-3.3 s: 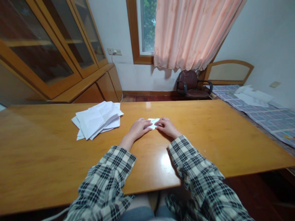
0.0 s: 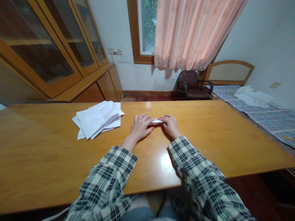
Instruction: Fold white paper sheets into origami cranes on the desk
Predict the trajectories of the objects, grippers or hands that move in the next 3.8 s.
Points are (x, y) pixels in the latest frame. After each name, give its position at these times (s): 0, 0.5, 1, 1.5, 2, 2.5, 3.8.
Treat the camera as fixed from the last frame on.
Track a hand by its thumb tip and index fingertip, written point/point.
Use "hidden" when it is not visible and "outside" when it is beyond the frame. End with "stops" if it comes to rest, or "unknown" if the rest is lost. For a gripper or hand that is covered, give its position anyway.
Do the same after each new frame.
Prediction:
left hand: (153, 127)/(155, 121) (150, 126)/(154, 123) (149, 125)/(154, 124) (152, 129)/(152, 128) (152, 128)/(150, 129) (149, 126)/(151, 125) (149, 126)/(151, 126)
right hand: (163, 122)/(157, 119) (162, 124)/(156, 121) (157, 126)/(155, 124) (157, 128)/(156, 127) (157, 127)/(156, 127) (157, 125)/(158, 126) (158, 125)/(158, 125)

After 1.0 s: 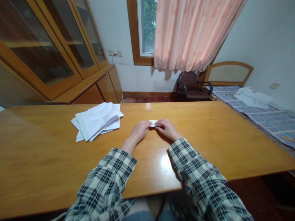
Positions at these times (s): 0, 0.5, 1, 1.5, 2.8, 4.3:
left hand: (149, 127)/(154, 125) (151, 131)/(151, 129) (152, 129)/(150, 130) (149, 128)/(151, 127) (149, 127)/(150, 127) (154, 132)/(157, 126)
right hand: (157, 128)/(154, 125) (157, 129)/(156, 128) (157, 128)/(156, 129) (156, 127)/(157, 127) (158, 126)/(157, 127) (162, 124)/(158, 124)

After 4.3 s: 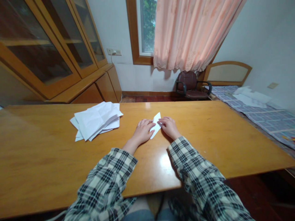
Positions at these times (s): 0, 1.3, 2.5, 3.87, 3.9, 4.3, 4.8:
left hand: (154, 131)/(156, 126) (155, 131)/(152, 125) (150, 126)/(150, 126) (148, 126)/(152, 127) (148, 126)/(152, 127) (147, 126)/(151, 126) (152, 129)/(152, 126)

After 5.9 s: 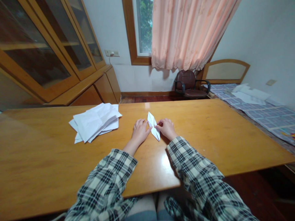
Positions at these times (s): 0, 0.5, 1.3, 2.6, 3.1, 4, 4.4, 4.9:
partly folded white paper crane: (153, 126) (154, 126) (152, 128) (152, 128) (152, 127) (154, 120) stops
left hand: (151, 127)/(148, 122) (151, 127)/(150, 124) (150, 126)/(150, 128) (150, 126)/(149, 122) (152, 125)/(147, 120) (153, 121)/(150, 121) stops

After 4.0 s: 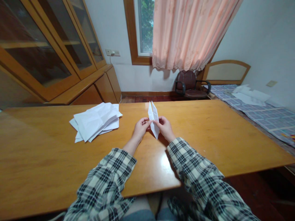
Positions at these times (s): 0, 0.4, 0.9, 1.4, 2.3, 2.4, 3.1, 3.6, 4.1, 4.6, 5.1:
partly folded white paper crane: (154, 120) (154, 120) (154, 121) (152, 122) (151, 124) (151, 124) (150, 127) (150, 127) (151, 130) (153, 128) (154, 130)
left hand: (153, 121)/(150, 121) (153, 121)/(153, 123) (153, 121)/(152, 121) (151, 118)/(151, 125) (151, 119)/(151, 126) (151, 119)/(151, 126) (153, 120)/(155, 122) (153, 120)/(155, 123) (156, 124)/(154, 129) (156, 125)/(154, 130) (157, 127)/(153, 133)
right hand: (153, 121)/(155, 121) (153, 121)/(156, 121) (153, 121)/(155, 121) (152, 122)/(154, 123) (153, 121)/(153, 126) (153, 121)/(154, 126) (152, 123)/(154, 129) (153, 121)/(155, 129) (154, 120)/(153, 124) (157, 118)/(155, 120) (160, 116)/(158, 118)

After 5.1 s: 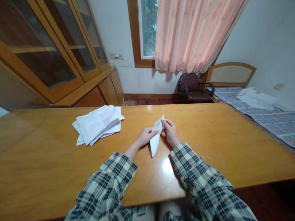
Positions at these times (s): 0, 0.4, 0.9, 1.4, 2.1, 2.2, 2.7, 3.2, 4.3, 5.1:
partly folded white paper crane: (156, 134) (156, 135) (157, 136) (157, 131) (158, 126) (158, 126) (157, 123) (154, 125) (152, 126) (154, 127)
left hand: (160, 131)/(155, 137) (160, 131)/(155, 137) (161, 132)/(155, 138) (159, 128)/(156, 135) (159, 130)/(158, 134) (160, 131)/(157, 136) (158, 128)/(156, 134) (152, 122)/(152, 127) (151, 123)/(151, 124) (153, 124)/(154, 124)
right hand: (162, 120)/(161, 122) (163, 120)/(162, 122) (165, 119)/(165, 121) (163, 120)/(162, 120) (161, 121)/(162, 126) (161, 120)/(162, 125) (158, 123)/(160, 128) (156, 124)/(159, 130) (158, 125)/(158, 122) (156, 126)/(156, 127)

